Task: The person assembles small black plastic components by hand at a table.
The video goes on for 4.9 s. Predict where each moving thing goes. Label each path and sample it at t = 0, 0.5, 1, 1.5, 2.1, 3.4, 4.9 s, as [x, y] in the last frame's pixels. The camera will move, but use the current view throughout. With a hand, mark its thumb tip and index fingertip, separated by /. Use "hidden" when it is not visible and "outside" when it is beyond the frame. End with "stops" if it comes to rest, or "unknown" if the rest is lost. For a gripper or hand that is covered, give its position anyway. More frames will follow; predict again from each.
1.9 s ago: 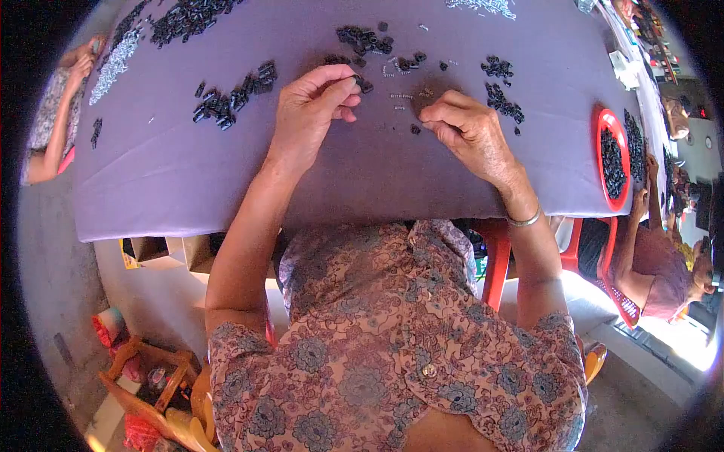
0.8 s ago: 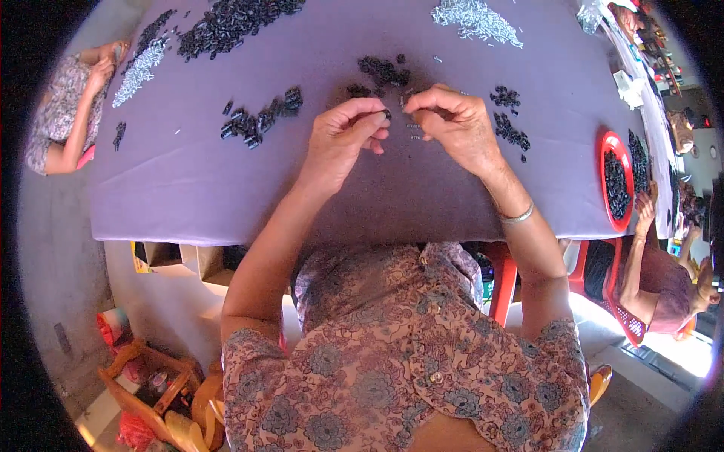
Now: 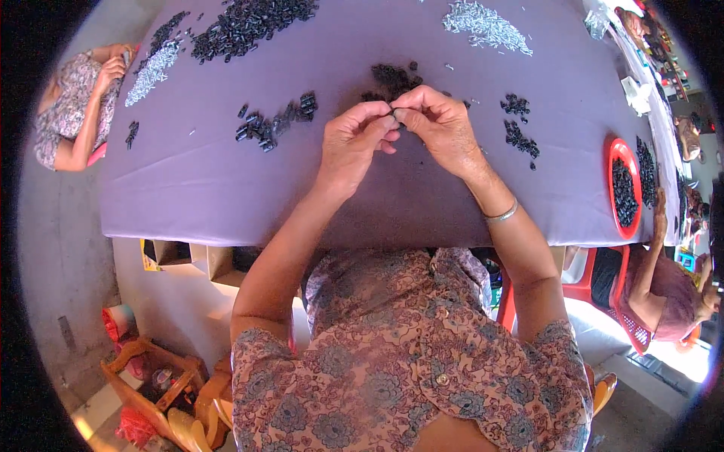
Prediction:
black plastic housing: [391, 113] [395, 117] [390, 121] [398, 124] [396, 117] [281, 102] hidden
left hand: [389, 119]/[393, 112] [390, 121]/[394, 114] [385, 126]/[391, 118] [391, 129]/[398, 120] [388, 122]/[393, 112] [282, 103]/[280, 94] [368, 112]/[372, 102]
right hand: [401, 112]/[397, 111] [406, 114]/[400, 111] [401, 120]/[397, 116] [409, 122]/[405, 122] [408, 116]/[398, 112] [495, 65]/[467, 91] [405, 127]/[402, 110]

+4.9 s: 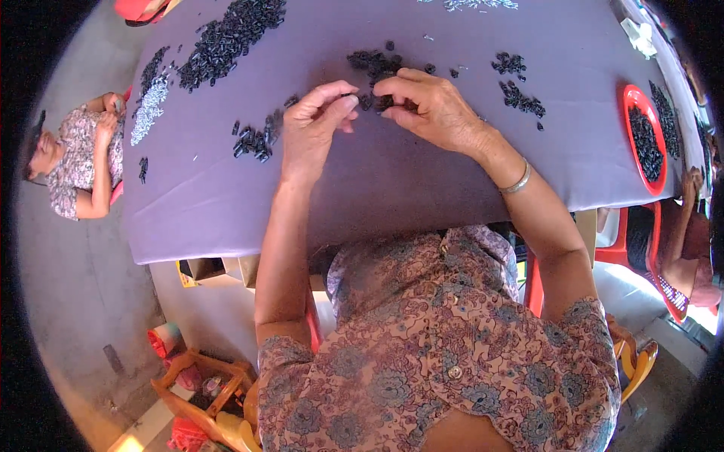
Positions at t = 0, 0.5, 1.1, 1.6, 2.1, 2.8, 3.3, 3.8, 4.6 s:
black plastic housing: [382, 104] [373, 109] [372, 115] [379, 124] [391, 126] [389, 121] [384, 120] [378, 116] [338, 101]
left hand: [351, 103]/[353, 93] [351, 102]/[360, 94] [357, 116]/[367, 109] [376, 130]/[387, 123] [390, 131]/[397, 123] [390, 129]/[394, 118] [387, 127]/[391, 116] [379, 124]/[383, 111] [335, 104]/[338, 95]
right hand: [393, 110]/[385, 94] [380, 119]/[386, 102] [378, 124]/[382, 106] [465, 105]/[468, 100] [489, 126]/[488, 118] [407, 109]/[399, 108] [397, 115]/[393, 112] [399, 119]/[390, 112] [422, 124]/[404, 106]

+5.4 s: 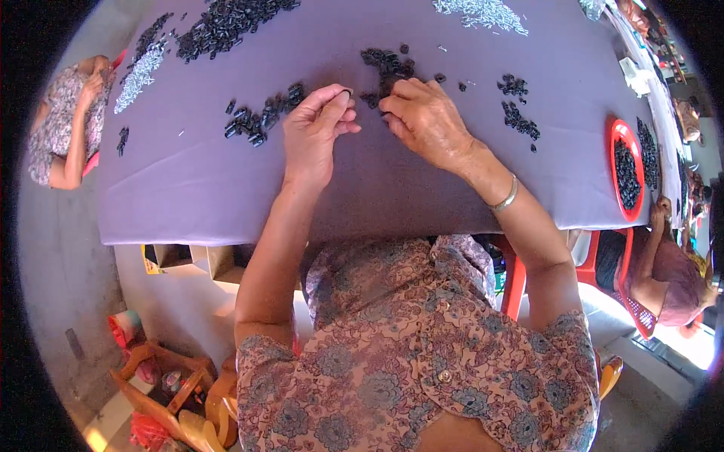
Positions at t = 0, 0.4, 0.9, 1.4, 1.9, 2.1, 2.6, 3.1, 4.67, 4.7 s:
black plastic housing: [347, 93] [354, 98] [377, 110] [381, 110] [355, 94] [348, 92] [333, 88] hidden [364, 99] [364, 99]
left hand: [343, 97]/[345, 89] [350, 101]/[352, 93] [373, 115]/[378, 107] [376, 115]/[382, 107] [349, 100]/[352, 90] [343, 99]/[346, 89] [330, 93]/[334, 84] unknown
right hand: [395, 120]/[390, 111] [407, 123]/[403, 112] [413, 124]/[406, 114] [409, 111]/[412, 106] [397, 121]/[398, 111] [402, 121]/[400, 113] [386, 92]/[377, 86] [390, 94]/[389, 87] [373, 94]/[371, 95] [374, 93]/[371, 94]

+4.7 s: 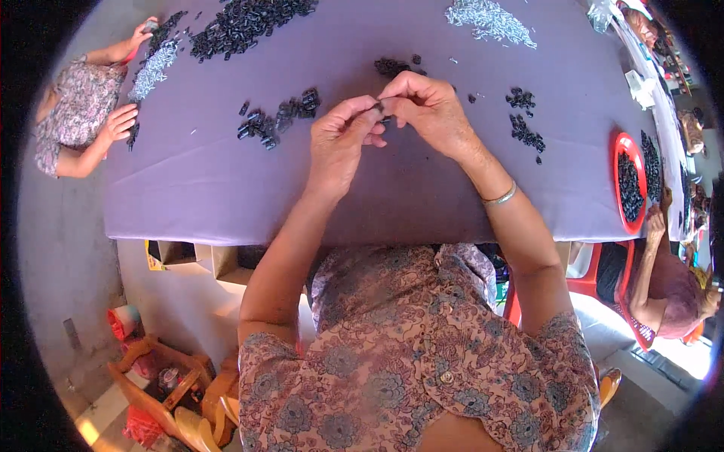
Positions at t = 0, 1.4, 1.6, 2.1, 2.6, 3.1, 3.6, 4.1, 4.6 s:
small black plastic cap: [381, 102] [391, 108] [389, 109] [390, 114] [390, 114] [391, 109] stops
left hand: [372, 112]/[376, 101] [382, 118]/[388, 111] [381, 119]/[386, 111] [382, 125]/[388, 116] [384, 123]/[387, 111] [381, 116]/[388, 108] [377, 115]/[385, 110] [367, 107]/[374, 100] [362, 106]/[369, 98]
right hand: [387, 102]/[385, 103] [396, 109]/[397, 107] [395, 112]/[394, 109] [396, 119]/[401, 120] [393, 118]/[402, 119] [400, 110]/[399, 111] [403, 111]/[401, 108] [403, 114]/[399, 109] [397, 113]/[399, 108]

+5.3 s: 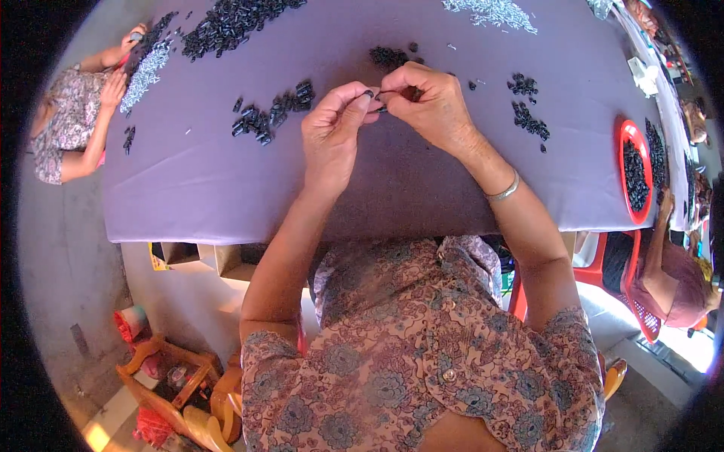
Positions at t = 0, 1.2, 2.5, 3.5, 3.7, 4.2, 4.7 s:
black plastic housing: [369, 95] [382, 105] [385, 111] [385, 113] [381, 109] [384, 98] [394, 103]
small black plastic cap: [380, 94] [385, 101] [387, 108] [386, 111] [383, 107] [387, 97] hidden
left hand: [365, 99]/[369, 88] [376, 106]/[382, 100] [381, 117]/[386, 111] [379, 117]/[386, 109] [378, 113]/[385, 106] [378, 110]/[383, 101] [397, 112]/[396, 92]
right hand: [391, 92]/[387, 89] [392, 101]/[389, 100] [397, 111]/[395, 111] [396, 108]/[393, 107] [393, 107]/[395, 103] [395, 75]/[399, 108] [398, 90]/[410, 119]

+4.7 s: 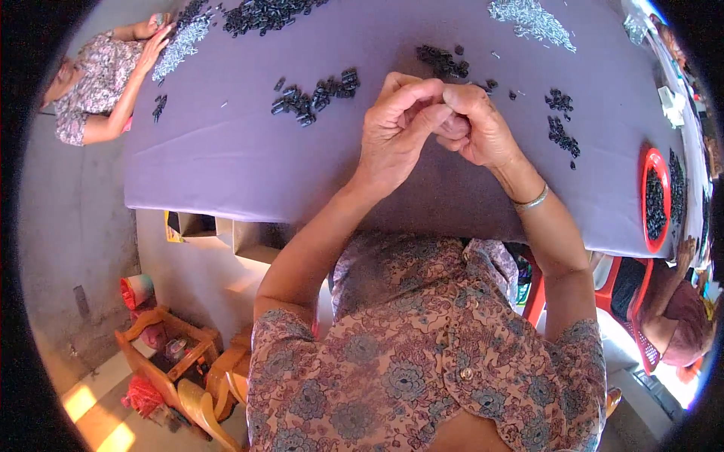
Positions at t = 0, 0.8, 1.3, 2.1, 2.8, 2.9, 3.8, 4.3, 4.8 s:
black plastic housing: hidden [449, 109] [449, 109] [451, 108] [424, 94] [423, 95] [417, 92] [420, 97] [420, 98]
left hand: [444, 111]/[445, 92] [357, 87]/[352, 80] [350, 91]/[359, 76] [395, 91]/[399, 81] [421, 103]/[418, 88] [419, 103]/[418, 89] [409, 97]/[411, 86] stops
right hand: [448, 90]/[455, 119] [442, 74]/[461, 103] [472, 53]/[490, 84] [457, 111]/[459, 104] [433, 100]/[431, 93] [434, 100]/[431, 94] [446, 85]/[445, 83] [426, 109]/[437, 100] [428, 104]/[438, 99]

